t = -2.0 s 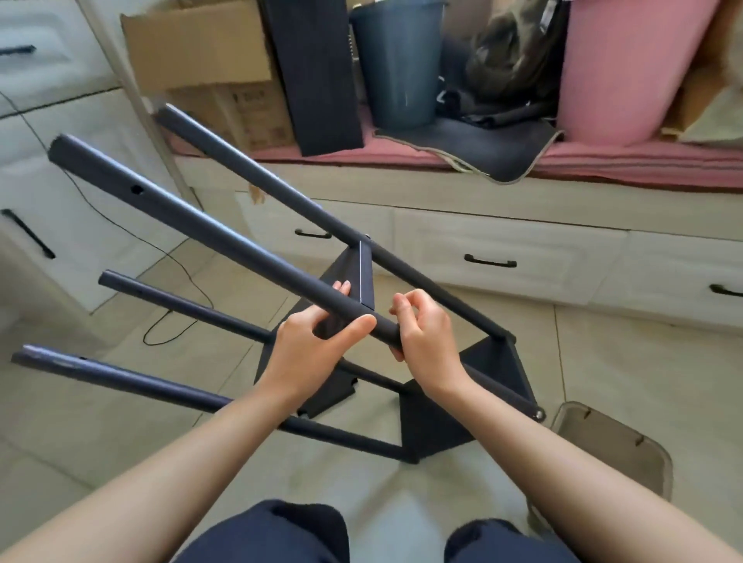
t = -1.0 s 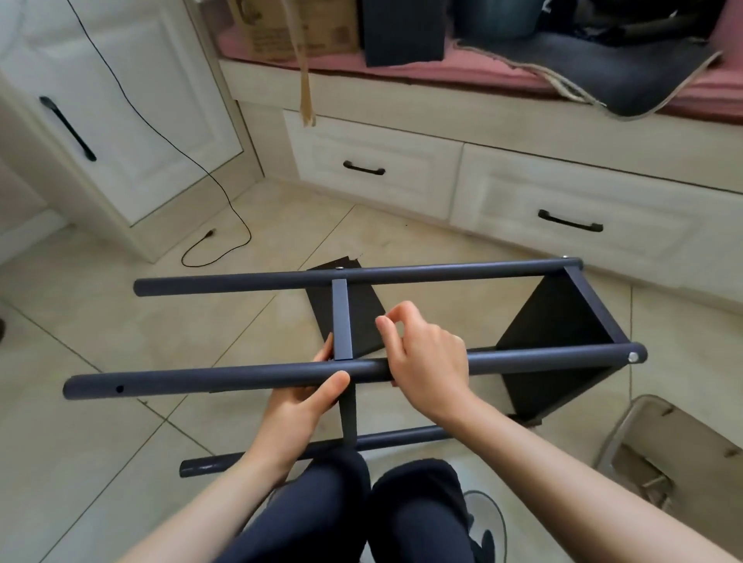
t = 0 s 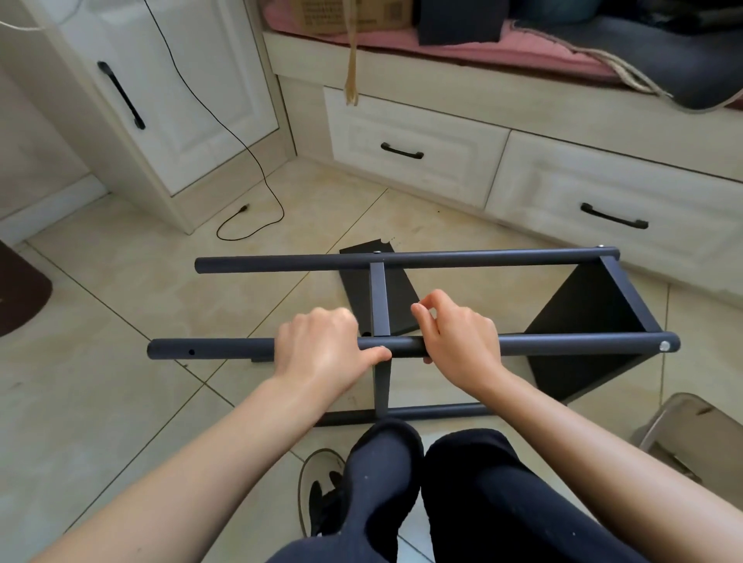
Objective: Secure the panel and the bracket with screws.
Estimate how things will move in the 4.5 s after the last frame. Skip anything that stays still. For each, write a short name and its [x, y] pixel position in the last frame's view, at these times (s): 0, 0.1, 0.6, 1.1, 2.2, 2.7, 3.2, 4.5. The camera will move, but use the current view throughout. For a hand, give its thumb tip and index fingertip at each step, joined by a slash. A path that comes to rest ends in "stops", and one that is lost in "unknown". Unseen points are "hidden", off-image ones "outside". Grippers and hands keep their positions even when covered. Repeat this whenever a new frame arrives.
left hand: [394, 340]/[343, 345] [398, 345]/[361, 320] [392, 351]/[398, 296] [391, 354]/[397, 296] [391, 382]/[393, 335] stops
right hand: [414, 302]/[421, 310] [414, 302]/[420, 309] [413, 301]/[419, 311] [400, 325]/[402, 334] [380, 354]/[374, 357] [379, 364]/[385, 365] [379, 363]/[389, 367] [382, 364]/[394, 364]

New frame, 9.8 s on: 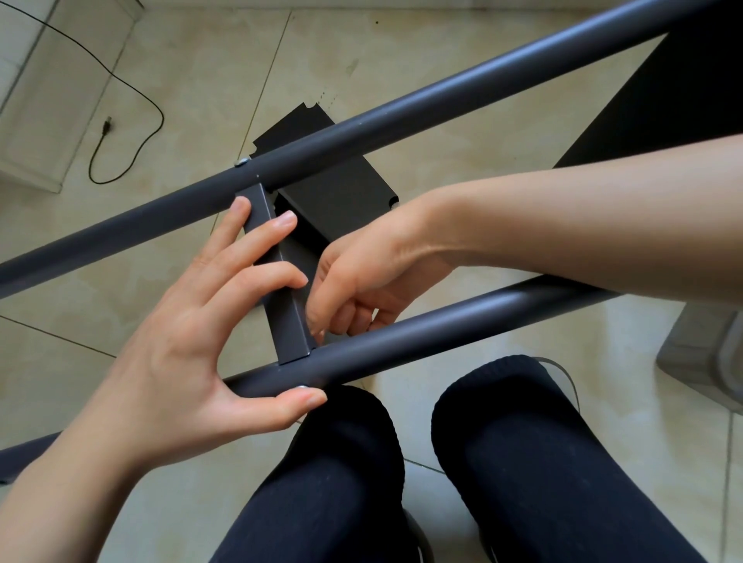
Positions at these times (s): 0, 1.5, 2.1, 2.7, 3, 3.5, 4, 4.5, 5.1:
black metal shelf rack: [288, 322] [289, 321] [296, 319] [309, 314] [307, 310] [310, 306] [293, 271] [236, 179] outside
left hand: [326, 391]/[311, 284] [323, 389]/[312, 283] [324, 387]/[312, 287] [317, 395]/[292, 255] [228, 423]/[222, 401] [161, 411]/[180, 387] [109, 359]/[112, 336] unknown
right hand: [313, 338]/[330, 342] [318, 331]/[333, 335] [318, 336]/[343, 331] [328, 324]/[330, 337] [347, 342]/[326, 335] [308, 383]/[331, 341] [306, 280]/[311, 264] [357, 103]/[339, 73] outside

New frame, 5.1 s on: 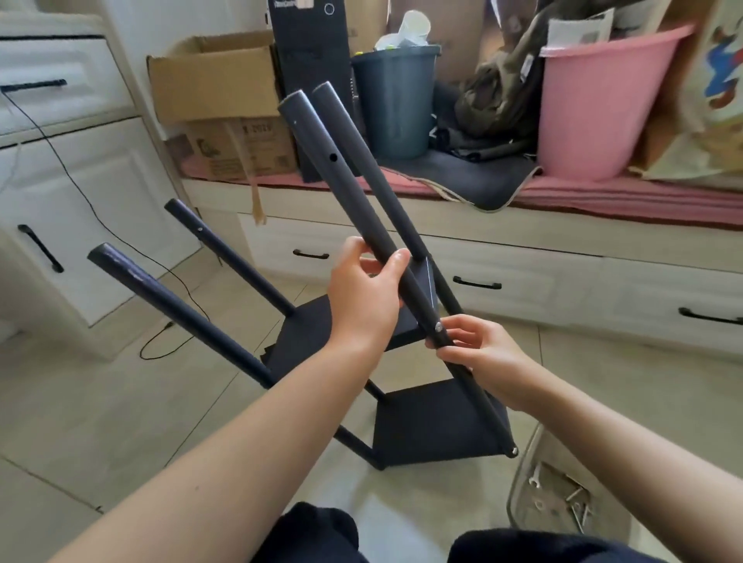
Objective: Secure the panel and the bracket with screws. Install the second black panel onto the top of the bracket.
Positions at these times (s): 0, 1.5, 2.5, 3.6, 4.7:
black metal shelf rack: [348, 331] [422, 341] [422, 337] [473, 347] [473, 347]
left hand: [402, 243]/[389, 245] [469, 392]/[508, 339] [448, 396]/[499, 339] [263, 411]/[272, 398] [292, 425]/[291, 414]
right hand: [436, 354]/[429, 332] [565, 339]/[560, 306] [560, 309]/[558, 293] [319, 384]/[321, 391] [326, 409]/[337, 407]

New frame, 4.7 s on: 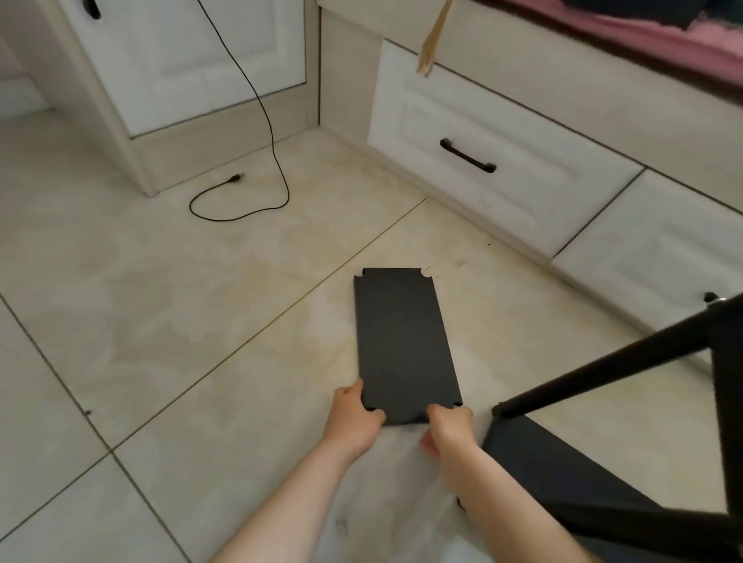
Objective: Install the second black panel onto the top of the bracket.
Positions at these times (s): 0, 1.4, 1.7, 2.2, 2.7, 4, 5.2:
black panel with notched corners: [405, 345] [414, 313] hidden hidden hidden hidden hidden
left hand: [377, 416]/[375, 391] [137, 171]/[200, 226] unknown

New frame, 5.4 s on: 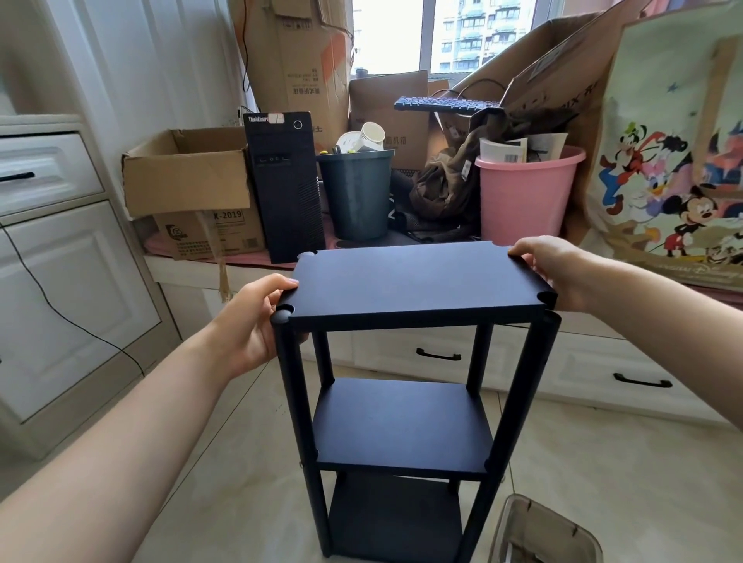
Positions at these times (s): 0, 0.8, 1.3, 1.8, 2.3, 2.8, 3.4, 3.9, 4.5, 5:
left hand: [302, 284]/[315, 290] [310, 253]/[314, 258] [310, 257]/[316, 271] [313, 261]/[318, 278] [316, 265]/[317, 286] [319, 264]/[320, 288] [328, 270]/[327, 293] [327, 273]/[326, 297] [329, 288]/[324, 311] [325, 291]/[326, 304]
right hand: [508, 254]/[505, 265] [500, 248]/[499, 259] [496, 252]/[494, 266] [497, 262]/[491, 274] [495, 267]/[498, 282] [494, 263]/[498, 283] [493, 266]/[501, 288] [495, 266]/[501, 292] [483, 272]/[496, 301] [485, 282]/[480, 300]

